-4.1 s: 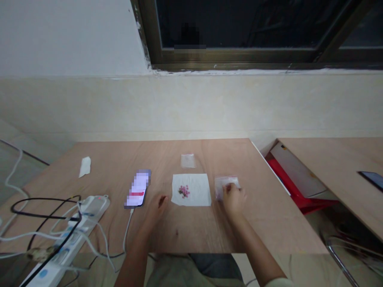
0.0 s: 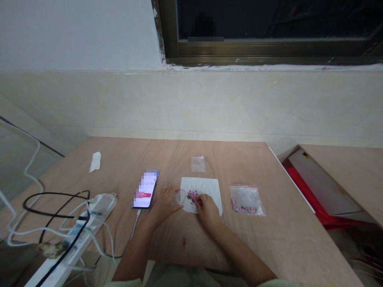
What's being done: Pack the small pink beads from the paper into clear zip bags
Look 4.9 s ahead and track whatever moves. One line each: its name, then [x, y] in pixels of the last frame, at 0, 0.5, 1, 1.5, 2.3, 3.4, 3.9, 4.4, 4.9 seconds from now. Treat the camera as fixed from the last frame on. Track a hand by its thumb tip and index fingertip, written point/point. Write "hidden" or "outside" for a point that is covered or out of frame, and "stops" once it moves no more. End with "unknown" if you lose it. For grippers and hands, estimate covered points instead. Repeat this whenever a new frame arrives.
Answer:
left hand: [181, 206]/[181, 192] [184, 208]/[183, 192] [185, 209]/[183, 194] [182, 203]/[181, 190] [184, 204]/[181, 191] [180, 204]/[178, 191] [184, 199]/[182, 186] [182, 209]/[180, 195] [186, 206]/[184, 192]
right hand: [198, 202]/[197, 202] [196, 198]/[195, 195] [196, 197]/[194, 197] [197, 196]/[196, 195] [198, 192]/[196, 189] [193, 189]/[194, 188] [196, 196]/[196, 194] [197, 200]/[196, 200] [192, 194]/[190, 195]

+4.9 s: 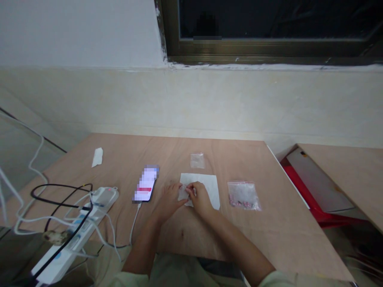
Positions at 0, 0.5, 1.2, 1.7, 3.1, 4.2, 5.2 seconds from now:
clear zip bag: [182, 193] [180, 191] [180, 194] [184, 187] [193, 197] [241, 191] [244, 195]
left hand: [185, 200]/[183, 187] [181, 199]/[179, 187] [181, 202]/[180, 189] [187, 192]/[185, 181] [192, 189]/[192, 192] [179, 196]/[179, 197] [176, 203]/[178, 200]
right hand: [191, 188]/[189, 189] [192, 197]/[191, 196] [192, 197]/[188, 194] [188, 184]/[185, 185] [198, 187]/[198, 190] [236, 189]/[236, 191] [199, 165]/[196, 166]

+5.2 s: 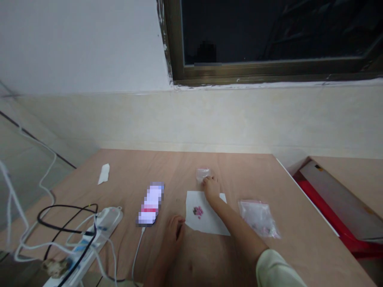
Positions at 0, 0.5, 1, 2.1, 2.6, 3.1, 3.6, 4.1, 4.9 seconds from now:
clear zip bag: [203, 175] [210, 203] [209, 235] [197, 232] [185, 215] [180, 222] [186, 215] [188, 216] [182, 210]
left hand: [183, 226]/[185, 223] [183, 222]/[186, 216] [197, 234]/[195, 242] [188, 234]/[200, 220] [188, 225]/[186, 206] [185, 231]/[183, 212] [190, 225]/[188, 206] [190, 226]/[188, 208] [186, 218]/[184, 202]
right hand: [205, 182]/[203, 183] [221, 202]/[214, 205] [219, 229]/[222, 229] [205, 233]/[205, 236] [204, 212]/[204, 212] [204, 212]/[201, 211] [200, 212]/[199, 213] [196, 211]/[195, 213] [201, 206]/[199, 205]

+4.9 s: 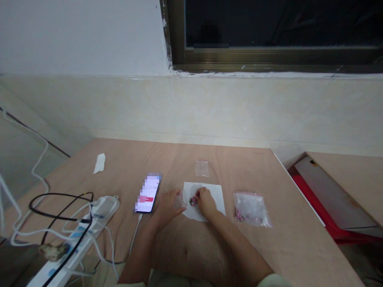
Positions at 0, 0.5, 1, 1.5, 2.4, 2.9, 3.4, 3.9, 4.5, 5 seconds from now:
clear zip bag: [179, 200] [181, 202] [181, 203] [183, 202] [187, 200] [181, 198] [179, 198] [179, 197] [178, 200] [175, 197]
right hand: [198, 196]/[196, 196] [194, 196]/[194, 195] [196, 200]/[196, 201] [198, 201]/[197, 203] [198, 200]/[198, 201] [198, 198]/[196, 195] [195, 199]/[194, 199] [199, 188]/[199, 189] [196, 195]/[195, 195] [192, 201]/[191, 200]

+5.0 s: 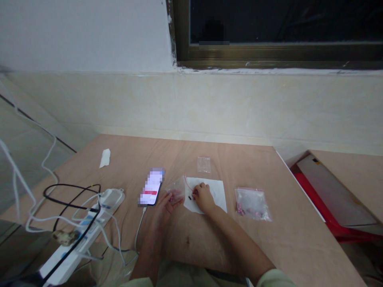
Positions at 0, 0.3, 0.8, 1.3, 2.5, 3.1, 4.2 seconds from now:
clear zip bag: [178, 191] [177, 192] [180, 196] [180, 195] [196, 196] [198, 204] [197, 202]
left hand: [173, 194]/[173, 192] [173, 198]/[172, 196] [174, 200]/[175, 197] [175, 197]/[175, 194] [194, 190]/[195, 190] [193, 199]/[194, 199] [190, 196]/[191, 198]
right hand: [194, 195]/[193, 194] [198, 190]/[196, 190] [197, 195]/[195, 193] [197, 190]/[196, 190] [205, 191]/[202, 186] [205, 198]/[204, 199] [206, 194]/[207, 199]

